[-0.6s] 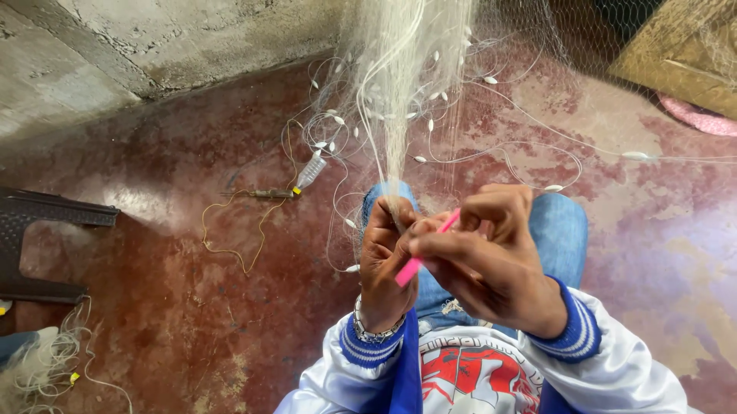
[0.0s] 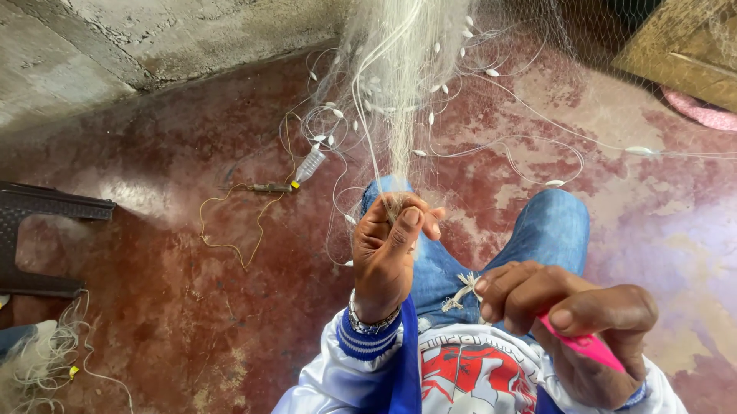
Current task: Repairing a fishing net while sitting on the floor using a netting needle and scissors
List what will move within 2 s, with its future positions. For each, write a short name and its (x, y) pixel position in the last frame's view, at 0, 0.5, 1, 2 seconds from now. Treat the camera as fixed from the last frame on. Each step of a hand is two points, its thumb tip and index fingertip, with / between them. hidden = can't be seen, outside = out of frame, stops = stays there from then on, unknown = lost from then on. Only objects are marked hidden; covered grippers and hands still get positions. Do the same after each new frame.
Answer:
pink netting needle: (579, 342) (514, 297) (458, 241) (415, 262)
white fishing net: (398, 94) (406, 94) (426, 105) (376, 96)
left hand: (413, 214)/(423, 212) (422, 217)/(431, 215) (444, 240)/(445, 232) (390, 245)/(398, 239)
right hand: (574, 336)/(572, 329) (518, 297)/(491, 297) (486, 261)/(486, 239) (523, 312)/(520, 307)

